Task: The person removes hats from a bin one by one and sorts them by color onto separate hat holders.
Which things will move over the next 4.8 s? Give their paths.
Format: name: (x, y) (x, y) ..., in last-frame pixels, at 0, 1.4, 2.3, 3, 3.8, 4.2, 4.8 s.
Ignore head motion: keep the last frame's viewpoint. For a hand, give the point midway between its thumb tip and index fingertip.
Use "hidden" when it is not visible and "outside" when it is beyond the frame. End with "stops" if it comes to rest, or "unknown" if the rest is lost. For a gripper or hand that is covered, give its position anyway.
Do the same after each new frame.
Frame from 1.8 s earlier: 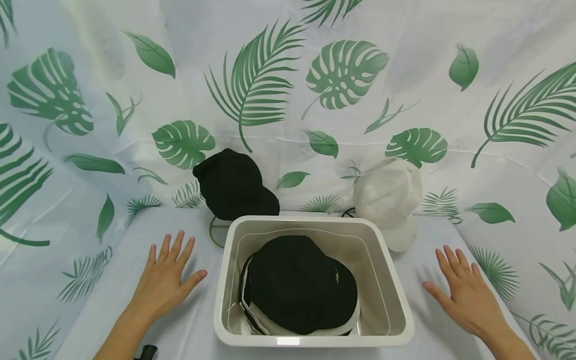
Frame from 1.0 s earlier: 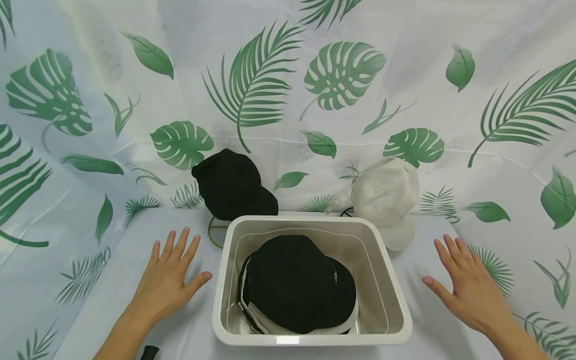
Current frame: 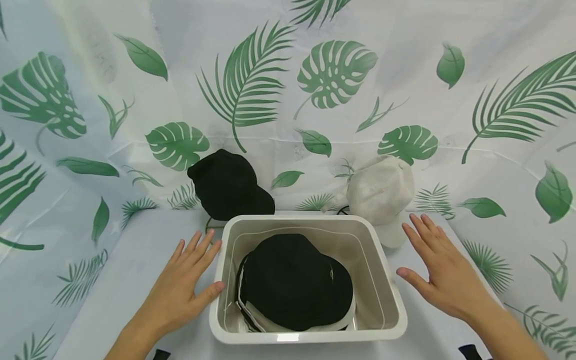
right hand: (409, 247) (342, 249) (313, 259) (308, 266) (311, 269) (312, 268) (316, 261)

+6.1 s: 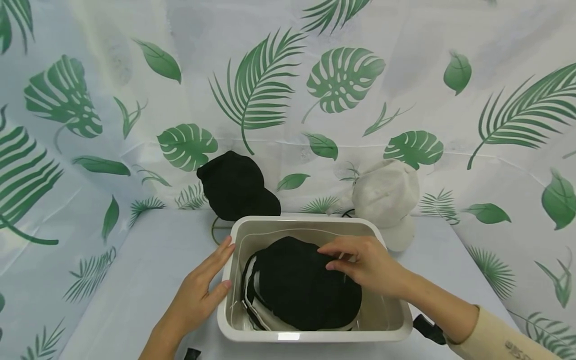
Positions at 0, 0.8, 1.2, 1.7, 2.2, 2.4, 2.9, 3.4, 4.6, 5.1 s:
black baseball cap: (305, 283) (312, 274) (312, 269) (312, 258) (311, 239) (308, 233) (295, 213) (283, 187) (245, 158) (242, 168)
right hand: (333, 261) (340, 247) (340, 243) (343, 230) (345, 209) (341, 202) (329, 181) (323, 155) (275, 122) (265, 136)

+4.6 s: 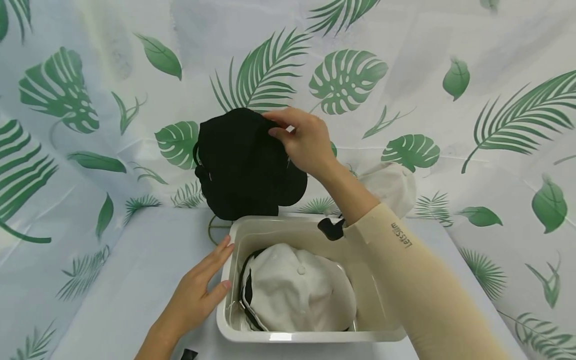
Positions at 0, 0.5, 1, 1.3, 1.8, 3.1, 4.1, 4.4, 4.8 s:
black baseball cap: (248, 158) (244, 168) (240, 176) (238, 178) (237, 179) stops
right hand: (278, 123) (267, 136) (260, 146) (259, 149) (258, 153) (261, 157) (290, 148) (303, 153) (325, 171)

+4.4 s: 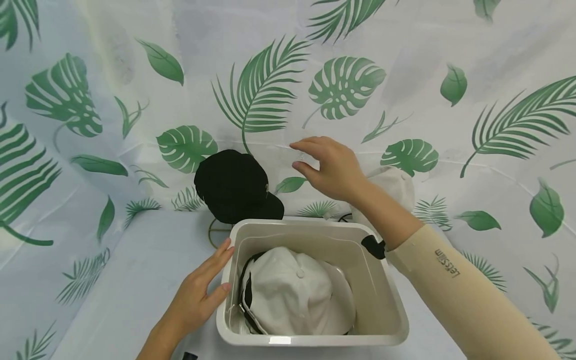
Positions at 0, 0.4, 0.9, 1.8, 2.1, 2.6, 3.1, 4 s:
right hand: (302, 157) (324, 174) (326, 207) (326, 255) (325, 266) (322, 276) (321, 281) (326, 281)

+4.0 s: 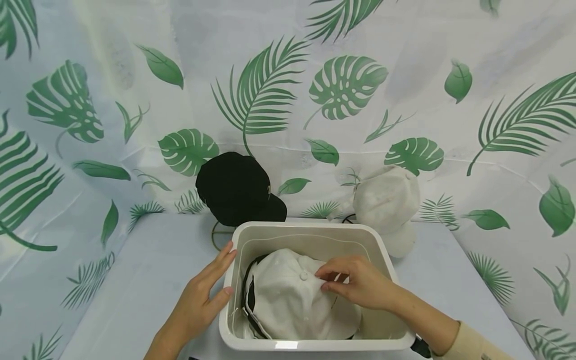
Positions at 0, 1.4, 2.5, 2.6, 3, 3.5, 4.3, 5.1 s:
white baseball cap: (301, 295) (304, 292) (310, 285) (311, 284) (316, 280) (322, 274) (330, 262) (352, 241)
right hand: (329, 283) (337, 273) (347, 259) (349, 257) (354, 247) (360, 238) (371, 225) (394, 206)

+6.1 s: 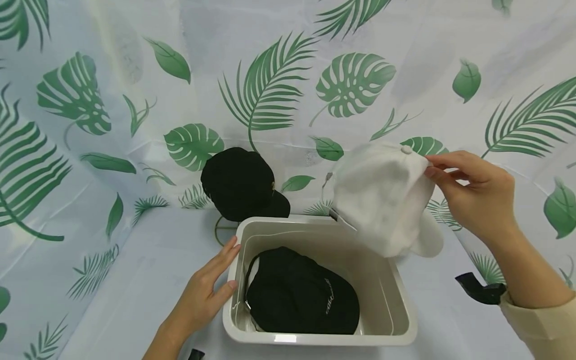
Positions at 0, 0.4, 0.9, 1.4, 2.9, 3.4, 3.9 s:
white baseball cap: (385, 199) (399, 188) (408, 180) (411, 180) (404, 197) (398, 201) (393, 204)
right hand: (438, 167) (453, 152) (460, 145) (461, 145) (442, 174) (437, 180) (432, 185)

